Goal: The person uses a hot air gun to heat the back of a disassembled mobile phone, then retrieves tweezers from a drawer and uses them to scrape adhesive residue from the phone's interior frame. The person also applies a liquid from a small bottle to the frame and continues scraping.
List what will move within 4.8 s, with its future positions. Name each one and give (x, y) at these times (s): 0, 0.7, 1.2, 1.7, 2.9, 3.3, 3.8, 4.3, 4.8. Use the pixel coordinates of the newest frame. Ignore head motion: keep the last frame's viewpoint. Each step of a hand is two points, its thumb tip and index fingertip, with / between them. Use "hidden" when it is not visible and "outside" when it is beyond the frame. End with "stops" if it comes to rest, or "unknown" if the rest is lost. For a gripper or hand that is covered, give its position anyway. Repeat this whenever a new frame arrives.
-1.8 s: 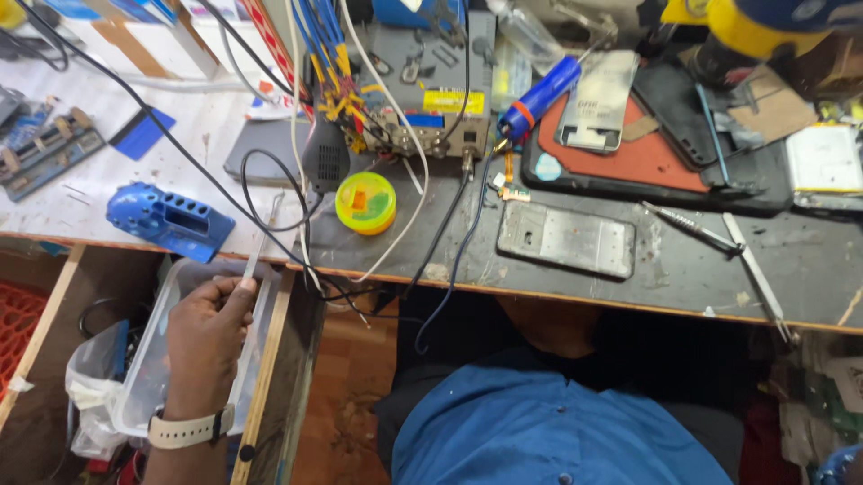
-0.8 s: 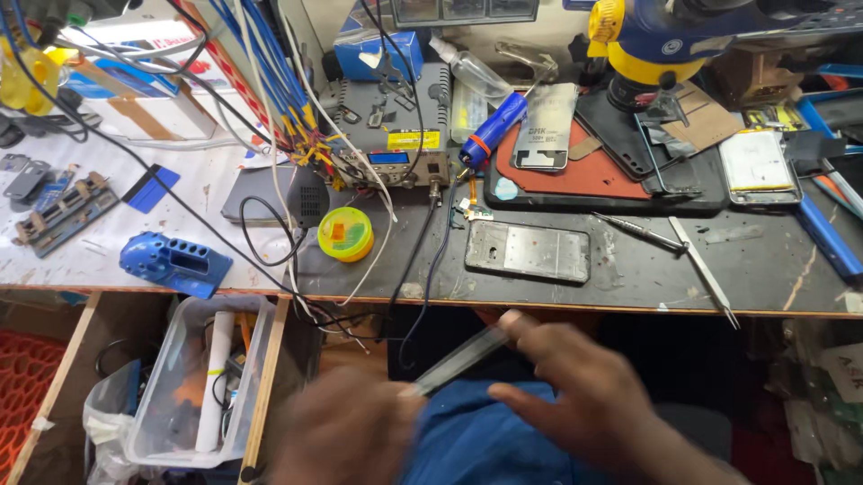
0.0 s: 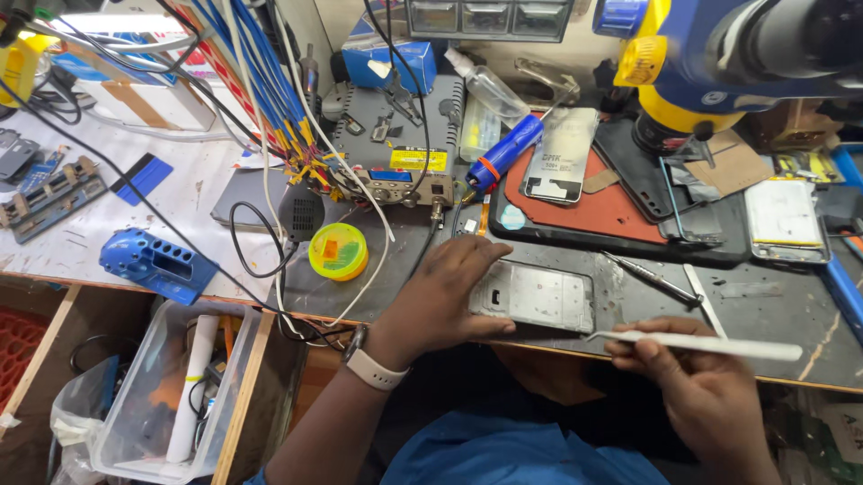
curved-tip metal tweezers: (696, 344) (657, 305) (653, 314) (660, 305) (651, 308) (667, 314) (658, 292) (652, 313) (650, 305)
left hand: (507, 330)/(501, 249) (503, 247)/(502, 227) (506, 253)/(506, 243) (512, 245)/(514, 236) (514, 244)/(517, 236) (507, 242)/(510, 234) (505, 243)/(509, 234) (502, 248)/(506, 239) (501, 249)/(504, 241)
right hand: (651, 337)/(639, 322) (613, 297)/(621, 284) (607, 309)/(620, 293) (613, 302)/(626, 288) (609, 300)/(612, 291) (614, 307)/(626, 290) (601, 305)/(614, 286) (597, 312)/(610, 299) (596, 310)/(608, 296)

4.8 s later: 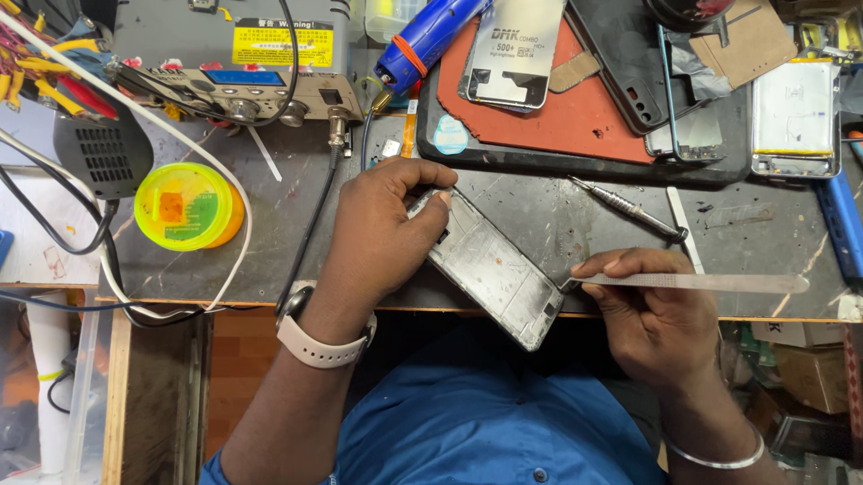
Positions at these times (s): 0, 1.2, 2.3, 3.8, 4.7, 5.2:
curved-tip metal tweezers: (682, 282) (648, 254) (667, 370) (680, 362) (633, 360) (620, 353)
gray disassembled phone frame: (489, 267) (481, 272) (490, 274) (478, 291) (458, 248) (450, 243)
left hand: (444, 197)/(448, 179) (439, 199)/(444, 183) (447, 204)/(450, 184) (443, 212)/(453, 202) (455, 224)/(368, 150) (448, 222)/(376, 155)
right hand: (592, 282)/(614, 267) (563, 266)/(581, 249) (586, 322)/(613, 324) (596, 301)/(604, 286) (572, 309)/(584, 297) (557, 307)/(570, 300)

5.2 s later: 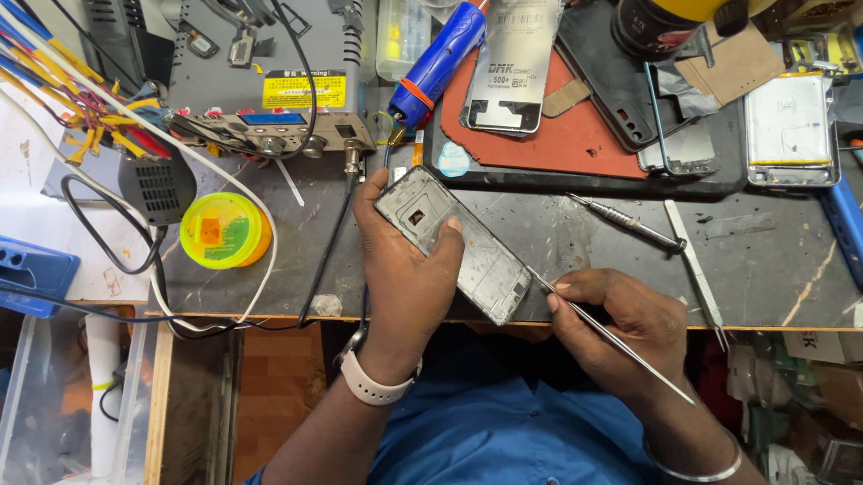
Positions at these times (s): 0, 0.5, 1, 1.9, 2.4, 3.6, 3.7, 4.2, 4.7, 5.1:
curved-tip metal tweezers: (610, 337) (615, 335) (607, 326) (608, 338) (611, 350) (592, 337) (609, 351) (604, 339) (569, 303) (605, 297)
gray disassembled phone frame: (454, 245) (451, 245) (448, 251) (450, 274) (443, 273) (445, 273) (444, 273) (440, 276) (434, 274) (432, 268)
left hand: (452, 227)/(390, 173) (449, 221)/(390, 157) (440, 225)/(394, 178) (436, 244)/(389, 199) (429, 244)/(384, 198) (429, 243)/(384, 196) (428, 244)/(383, 199) (425, 246)/(381, 202) (424, 242)/(377, 198) (418, 234)/(371, 189)
right hand: (552, 299)/(562, 292) (548, 299)/(561, 292) (541, 295)/(549, 286) (543, 311)/(553, 303) (543, 319)/(552, 315) (531, 314)/(542, 305) (532, 314)/(545, 306) (524, 309)/(534, 303) (510, 292)/(522, 285) (528, 279)/(536, 267)

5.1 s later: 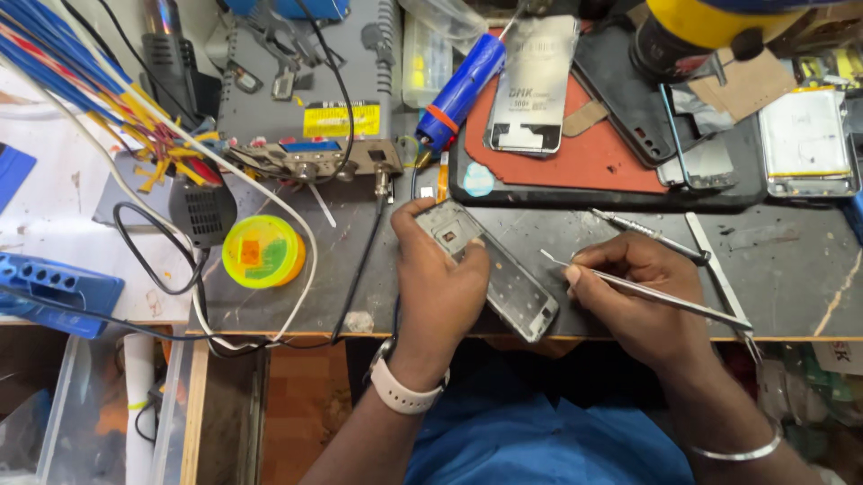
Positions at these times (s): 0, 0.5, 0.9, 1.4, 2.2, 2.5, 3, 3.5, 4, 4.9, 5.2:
curved-tip metal tweezers: (645, 291) (655, 309) (651, 306) (642, 309) (652, 318) (648, 318) (634, 316) (641, 329) (635, 316) (690, 337) (700, 337)
gray disassembled phone frame: (487, 269) (491, 267) (490, 266) (495, 272) (498, 275) (499, 279) (499, 283) (498, 284) (500, 292) (511, 297) (509, 287)
left hand: (474, 239)/(431, 201) (480, 239)/(440, 198) (481, 238)/(440, 196) (484, 244)/(443, 202) (487, 247)/(444, 202) (488, 251)/(445, 208) (489, 253)/(446, 208) (489, 253)/(442, 209) (487, 260)/(439, 217) (499, 262)/(455, 214) (500, 254)/(458, 206)
right hand: (572, 278)/(578, 268) (581, 297)/(582, 283) (577, 295)/(580, 284) (574, 295)/(578, 286) (578, 297)/(584, 289) (573, 296)/(581, 288) (563, 291)/(569, 282) (565, 297)/(575, 285) (558, 294)/(571, 285) (608, 324)/(605, 295) (618, 322)/(629, 291)

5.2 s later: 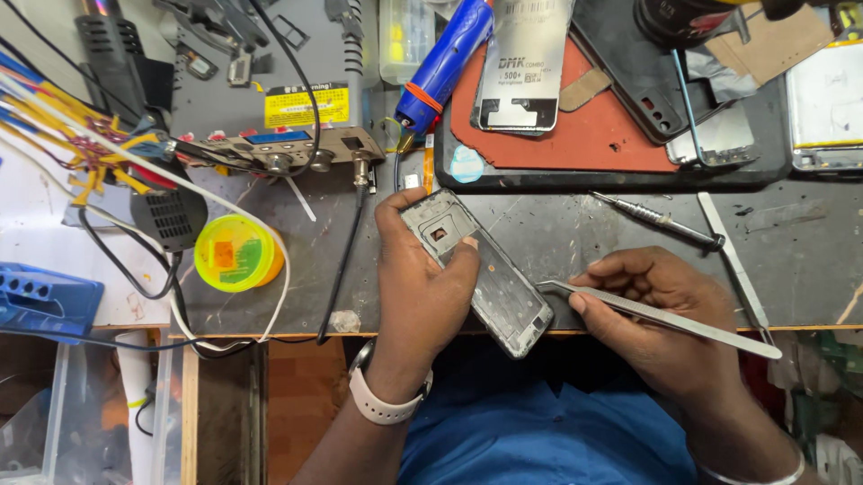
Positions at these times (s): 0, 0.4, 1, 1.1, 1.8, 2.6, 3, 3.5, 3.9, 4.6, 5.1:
curved-tip metal tweezers: (658, 315) (665, 316) (659, 324) (648, 323) (670, 360) (673, 381) (685, 370) (692, 373) (685, 371) (660, 366) (726, 373)
gray disassembled phone frame: (477, 272) (478, 272) (486, 279) (488, 281) (486, 283) (489, 287) stops
left hand: (468, 241)/(427, 194) (469, 241)/(427, 193) (475, 249)/(430, 202) (475, 248)/(428, 203) (475, 250)/(429, 204) (477, 256)/(430, 210) (478, 256)/(431, 209) (481, 259)/(433, 212) stops
right hand: (583, 302)/(595, 272) (581, 299)/(592, 273) (582, 306)/(592, 295) (579, 309)/(590, 298) (600, 335)/(613, 320) (603, 345)/(619, 338) (607, 348)/(622, 340) (613, 347)/(630, 343) (608, 347)/(626, 341) (604, 345)/(614, 338) (656, 347)/(653, 334)

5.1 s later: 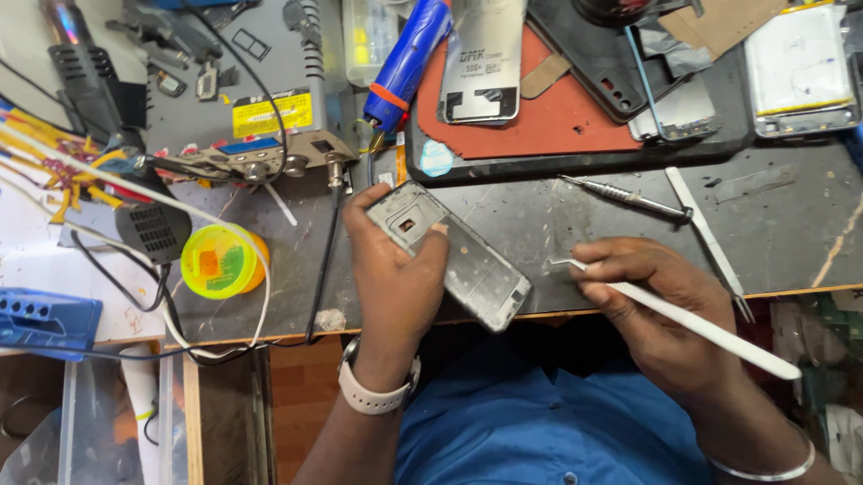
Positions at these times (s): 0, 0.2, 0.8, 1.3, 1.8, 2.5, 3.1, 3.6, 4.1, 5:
curved-tip metal tweezers: (674, 314) (614, 238) (533, 239) stops
gray disassembled phone frame: (449, 256) (442, 263) (412, 297) (434, 298) (441, 284) (439, 287) (433, 294) (427, 299) stops
straight metal tweezers: (709, 242) (709, 242) (674, 252) (756, 382) (611, 385) (604, 382) (593, 356) (585, 348) (581, 335) (604, 321)
left hand: (436, 229)/(388, 187) (430, 240)/(379, 196) (402, 275)/(346, 233) (420, 272)/(376, 230) (429, 255)/(388, 215) (427, 259)/(385, 218) (416, 265)/(375, 227) (412, 269)/(370, 231) stops
right hand: (594, 287)/(591, 276) (581, 274)/(589, 281) (682, 301)/(718, 258) (661, 355)/(691, 343) (535, 339)/(544, 329) (526, 337)/(533, 327) (514, 336)/(518, 323) (495, 330)/(497, 315) (487, 322)/(490, 306) (503, 315)/(505, 299)

